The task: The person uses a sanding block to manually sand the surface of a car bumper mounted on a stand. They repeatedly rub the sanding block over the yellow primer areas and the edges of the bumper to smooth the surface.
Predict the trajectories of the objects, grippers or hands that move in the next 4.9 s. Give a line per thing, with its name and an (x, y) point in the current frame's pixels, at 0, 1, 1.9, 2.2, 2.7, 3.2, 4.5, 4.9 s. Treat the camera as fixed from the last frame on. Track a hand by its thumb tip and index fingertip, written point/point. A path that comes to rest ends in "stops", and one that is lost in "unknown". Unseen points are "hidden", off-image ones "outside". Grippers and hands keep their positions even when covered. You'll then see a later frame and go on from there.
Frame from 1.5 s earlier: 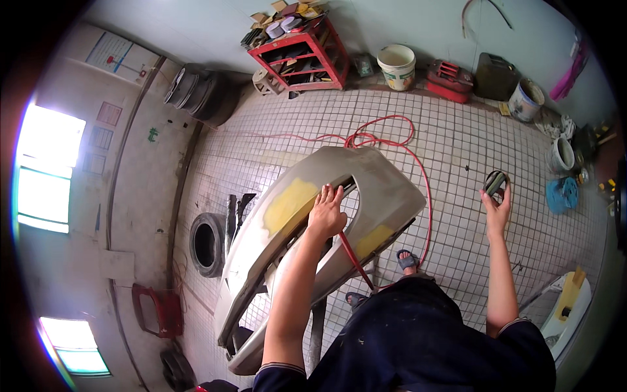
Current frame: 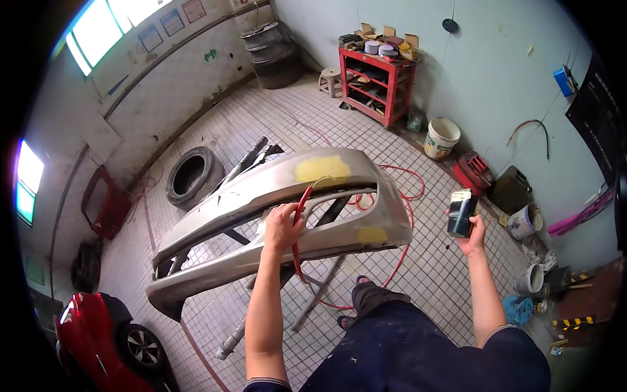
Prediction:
black sanding block with sandpaper: (461, 214) (361, 170) (327, 177) (351, 173) (361, 167) (343, 177) (353, 172) (359, 169)
red water hose: (299, 214) (278, 213) (282, 212) (280, 213) (291, 208) stops
left hand: (301, 218)/(301, 208) (284, 222)/(281, 213) (287, 219)/(284, 214) (286, 221)/(284, 214) (292, 220)/(289, 211) stops
right hand: (469, 217)/(460, 202) (360, 181)/(348, 180) (331, 189)/(317, 187) (348, 185)/(336, 186) (359, 180)/(347, 180) (345, 186)/(332, 187) (355, 180)/(343, 183) (358, 179)/(346, 181)

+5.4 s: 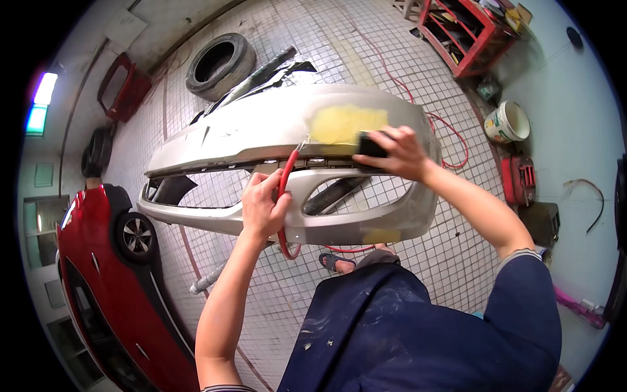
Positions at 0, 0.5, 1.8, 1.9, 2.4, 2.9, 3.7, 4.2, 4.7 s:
black sanding block with sandpaper: (377, 147) (359, 145) (486, 284) (482, 289) (439, 348) (441, 358) (407, 150) (376, 143) (367, 146)
red water hose: (286, 176) (278, 175) (386, 177) (389, 176) (361, 200) (289, 162) (262, 199) stops
left hand: (284, 197)/(283, 173) (280, 191)/(283, 175) (378, 193)/(382, 161) (381, 191)/(384, 159) (370, 182)/(366, 145) (291, 176)/(292, 139) (269, 218)/(267, 186) (268, 216)/(267, 179) (267, 215)/(265, 177)
right hand: (376, 157)/(356, 159) (368, 157)/(347, 158) (485, 281)/(492, 281) (481, 287)/(488, 286) (450, 347)/(447, 345) (456, 357)/(453, 354) (399, 161)/(386, 155) (376, 153)/(357, 148) (370, 163)/(356, 150)

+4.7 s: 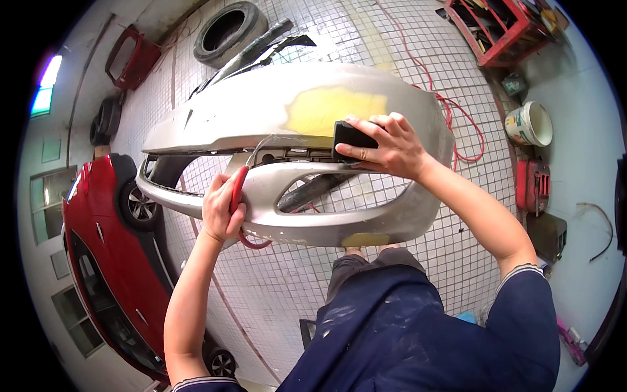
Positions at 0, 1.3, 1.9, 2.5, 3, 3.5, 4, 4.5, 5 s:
black sanding block with sandpaper: (361, 141) (415, 301) (415, 324) (417, 330) (411, 321) (368, 293) (406, 172) (345, 134) (369, 138)
red water hose: (237, 190) (383, 277) (401, 322) (395, 311) (396, 305) (326, 258) (284, 185) (234, 181) (239, 182)
left hand: (243, 210)/(244, 168) (398, 306)/(399, 263) (406, 337)/(417, 329) (414, 318)/(403, 295) (414, 316)/(406, 290) (349, 281)/(347, 260) (277, 208)/(291, 198) (240, 205)/(231, 158) (243, 206)/(243, 182)
right hand: (363, 160)/(345, 146) (436, 304)/(410, 287) (444, 317)/(414, 306) (421, 343)/(410, 315) (415, 323)/(404, 295) (376, 287)/(369, 267) (389, 187)/(386, 162) (359, 144)/(329, 147) (371, 152)/(349, 149)

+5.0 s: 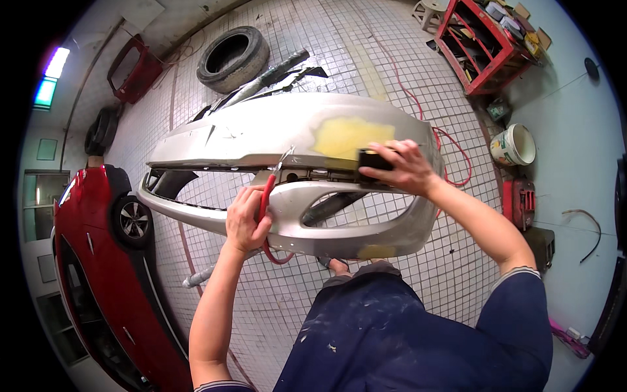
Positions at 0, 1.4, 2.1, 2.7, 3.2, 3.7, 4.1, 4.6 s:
black sanding block with sandpaper: (380, 163) (398, 167) (328, 141) (327, 128) (402, 158) (360, 157) (328, 153) (334, 155)
left hand: (269, 220)/(268, 198) (272, 214)/(271, 192) (267, 210)/(270, 188) stops
right hand: (381, 175)/(364, 172) (386, 180)/(374, 172) (327, 155)/(306, 144) (334, 152)/(312, 140) (403, 174)/(389, 171) (364, 173)/(347, 170) (335, 166)/(311, 163) (338, 168)/(314, 166)

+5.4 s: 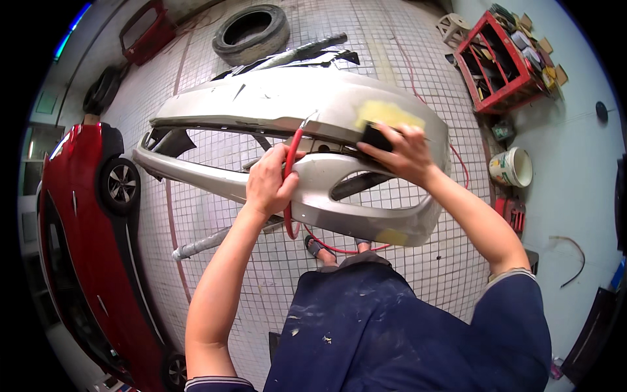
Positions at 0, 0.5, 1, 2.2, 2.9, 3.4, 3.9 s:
black sanding block with sandpaper: (380, 139) (411, 147) (393, 144) (455, 279) (468, 244) (466, 248) (499, 241)
red water hose: (292, 156) (294, 156) (296, 158) (415, 184) (347, 166) (337, 226) (408, 276)
left hand: (294, 174)/(297, 158) (294, 175)/(299, 158) (295, 178)/(303, 157) (403, 197)/(418, 162) (351, 184)/(338, 141) (346, 240)/(353, 225) (414, 285)/(420, 264)
right hand: (377, 154)/(359, 146) (396, 162)/(385, 151) (380, 163)/(370, 148) (453, 276)/(462, 272) (465, 240)/(474, 234) (477, 235)/(478, 235) (512, 238)/(504, 237)

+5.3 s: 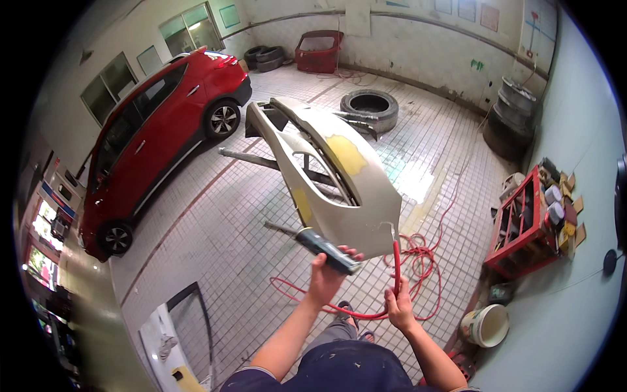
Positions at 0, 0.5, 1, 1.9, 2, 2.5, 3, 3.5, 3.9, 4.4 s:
black sanding block with sandpaper: (326, 251) (303, 235) (305, 205) (301, 200) (293, 196) (279, 206) (260, 200) (264, 190) (275, 197) (273, 205)
red water hose: (397, 268) (404, 204) (368, 172) (321, 166) (321, 166) (316, 174) (303, 178) (303, 167) (312, 170) (310, 172)
left hand: (318, 253)/(345, 246) (298, 235)/(307, 231) (319, 205)/(300, 201) (310, 196)/(295, 194) (301, 194)/(286, 192) (296, 196)/(282, 193) (297, 191)/(285, 185) (280, 200)/(267, 195) (286, 196)/(272, 194) (284, 202)/(271, 205)
right hand: (386, 291)/(391, 276) (418, 219)/(410, 200) (381, 171)/(367, 166) (339, 163)/(324, 161) (339, 165)/(323, 163) (337, 175)/(323, 171) (313, 188)/(305, 174) (321, 176)/(307, 167) (328, 170)/(314, 164) (329, 169)/(315, 165)

